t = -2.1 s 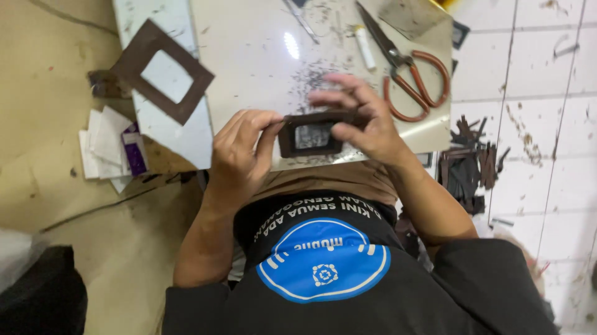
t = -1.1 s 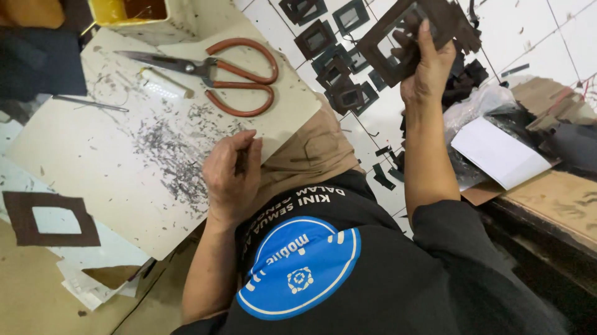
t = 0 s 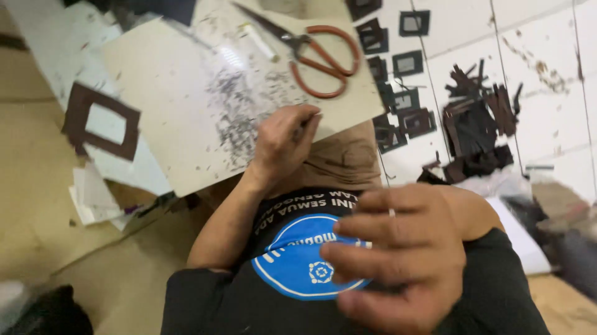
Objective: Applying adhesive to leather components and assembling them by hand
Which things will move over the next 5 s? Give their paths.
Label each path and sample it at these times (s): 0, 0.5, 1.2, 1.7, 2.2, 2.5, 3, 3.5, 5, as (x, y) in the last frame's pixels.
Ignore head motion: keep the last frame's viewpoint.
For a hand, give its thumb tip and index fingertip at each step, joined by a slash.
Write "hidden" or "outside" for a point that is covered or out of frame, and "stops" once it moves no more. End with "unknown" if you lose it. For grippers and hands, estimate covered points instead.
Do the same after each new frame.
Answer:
wide brown leather window frame: (103, 122) (103, 122) (103, 122) (121, 116) (154, 116) (213, 129) (216, 124) (215, 110) (218, 113)
white glue applicator stick: (260, 42) (260, 42) (260, 42) (260, 42) (260, 42) (260, 42) (264, 30) (264, 19) outside
left hand: (317, 118)/(316, 114) (218, 119)/(203, 109) (125, 132)/(111, 114) (98, 120)/(64, 120) (132, 141)/(110, 127) (180, 125)/(165, 104) (185, 108)/(165, 89) (191, 107)/(156, 87) (188, 116)/(150, 86)
right hand: (348, 291)/(348, 283) outside (209, 126)/(192, 120) (230, 115)/(213, 89) (202, 131)/(191, 80) (222, 100)/(215, 56) (273, 48)/(273, 34) (270, 33)/(264, 21) outside

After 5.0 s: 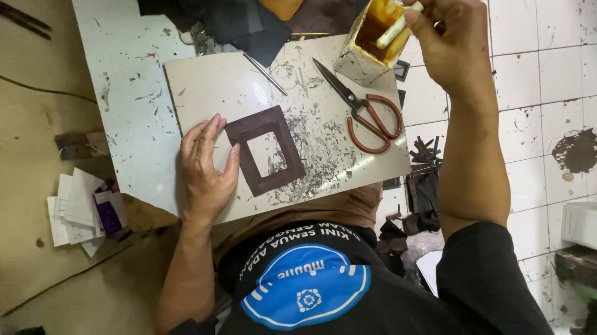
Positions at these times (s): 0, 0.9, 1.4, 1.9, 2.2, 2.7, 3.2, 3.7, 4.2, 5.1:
wide brown leather window frame: (265, 151) (265, 150) (262, 152) (262, 152) (266, 150) (267, 150) (280, 168) (268, 170) stops
white glue applicator stick: (399, 25) (249, 129) (245, 129) (248, 142) (251, 161) (276, 184) (337, 174) (270, 155) (250, 159) (322, 167)
left hand: (239, 148)/(216, 115) (239, 146)/(213, 117) (233, 143)/(220, 122) (234, 142)/(220, 122) (235, 141)/(220, 122) (235, 142)/(225, 127) (269, 162)/(271, 157) (236, 147)/(230, 135) (238, 163)/(229, 159) (237, 163)/(229, 164)
right hand: (404, 9)/(406, 14) (251, 125)/(244, 114) (244, 123)/(239, 114) (251, 137)/(244, 129) (251, 157)/(247, 150) (279, 180)/(273, 176) (347, 173)/(351, 157) (276, 153)/(268, 148) (255, 156)/(252, 151) (329, 165)/(327, 158)

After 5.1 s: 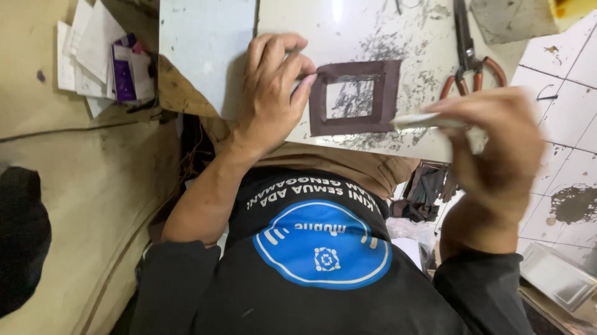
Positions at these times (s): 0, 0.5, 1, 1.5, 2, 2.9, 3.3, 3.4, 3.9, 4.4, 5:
wide brown leather window frame: (353, 98) (420, 149) (360, 95) (350, 93) (347, 94) (349, 90) (351, 96) (363, 108) (373, 113) (361, 100) (356, 98)
white glue applicator stick: (429, 121) outside outside (401, 69) (344, 53) (335, 119) (483, 118) (563, 83) outside outside (361, 70)
left hand: (314, 76)/(308, 73) (411, 132)/(449, 132) (348, 46)/(356, 12) (320, 55)/(317, 28) (322, 56)/(320, 37) (317, 55)/(311, 59) (330, 67)/(330, 61) (345, 96)/(352, 88) (413, 71)/(435, 63) (320, 73)/(319, 46) (325, 77)/(319, 52)
right hand: (444, 121)/(444, 113) outside outside (409, 64)/(414, 55) (349, 50)/(352, 41) (347, 117)/(337, 111) (501, 115)/(507, 108) (587, 82)/(591, 74) outside outside (373, 69)/(369, 58)

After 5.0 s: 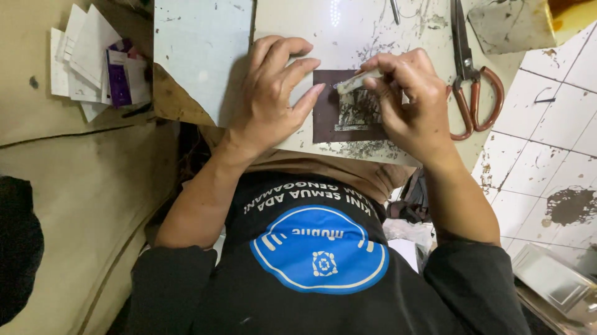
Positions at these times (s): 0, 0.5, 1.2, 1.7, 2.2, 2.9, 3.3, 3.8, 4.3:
wide brown leather window frame: (354, 106) (351, 106) (359, 104) (358, 102) (385, 123) (348, 125) (348, 121) (345, 115) (343, 111)
white glue applicator stick: (358, 81) (351, 87) (406, 133) (475, 33) (450, 26) (457, 84) (453, 91) stops
left hand: (322, 85)/(316, 61) (322, 86)/(315, 71) (323, 86)/(313, 75) (321, 83)/(316, 78) (356, 145)/(372, 142) (380, 82)/(390, 86) (384, 70)/(401, 70) (379, 54)/(398, 48) outside
right hand: (370, 79)/(366, 68) (360, 83)/(359, 76) (415, 138)/(414, 128) (485, 62)/(486, 55) (440, 69)/(441, 46) (447, 114)/(457, 96) (456, 126)/(462, 110) (424, 90)/(428, 73) (403, 27)/(409, 4)

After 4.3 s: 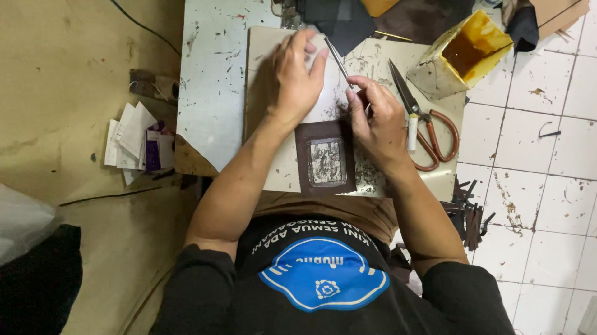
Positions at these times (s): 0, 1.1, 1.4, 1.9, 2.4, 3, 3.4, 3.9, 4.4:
clear plastic window sheet: hidden hidden (345, 72) (327, 161) (326, 161) stops
left hand: (325, 51)/(314, 35) (314, 13)/(298, 8) (333, 87)/(325, 80) (320, 167)/(316, 158) (316, 178)/(314, 179) (312, 166)/(306, 178) (313, 168)/(306, 180) (314, 168)/(304, 181) (305, 168)/(293, 172)
right hand: (350, 94)/(350, 79) (354, 90)/(355, 81) (348, 103)/(343, 93) (338, 170)/(343, 156) (341, 177)/(345, 159) (341, 165)/(338, 149) (341, 166)/(336, 153) (341, 166)/(335, 153) (343, 164)/(340, 146)

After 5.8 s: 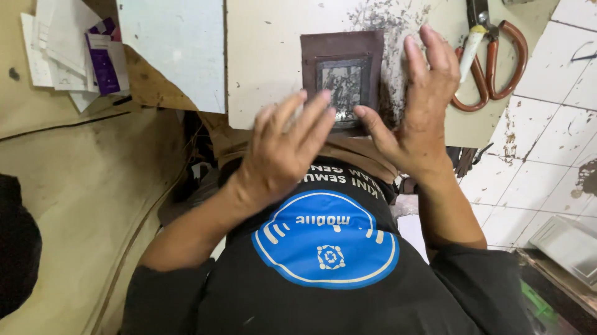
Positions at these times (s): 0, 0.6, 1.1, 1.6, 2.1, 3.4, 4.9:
wide brown leather window frame: (341, 83) (342, 83) (340, 85) (330, 58) (333, 60) (326, 55) (335, 59)
white glue applicator stick: (470, 52) (470, 52) (470, 52) (470, 52) (470, 52) (448, 18) (469, 16)
clear plastic window sheet: (341, 90) (342, 89) (341, 92) (331, 66) (333, 67) (326, 58) (333, 66)
red-handled scissors: (484, 32) (484, 32) (484, 32) (484, 32) (488, 31) (486, 46) (418, 125)
left hand: (321, 123)/(332, 106) (356, 148)/(361, 124) (360, 156)/(358, 122) (315, 35)/outside (322, 39)/(295, 9) (460, 16)/(458, 5) (334, 44)/outside
right hand: (349, 106)/(405, 42) (361, 105)/(410, 39) (366, 38)/outside (417, 62)/(433, 28) (488, 59)/(519, 25) (477, 86)/(530, 41) (414, 152)/(438, 108)

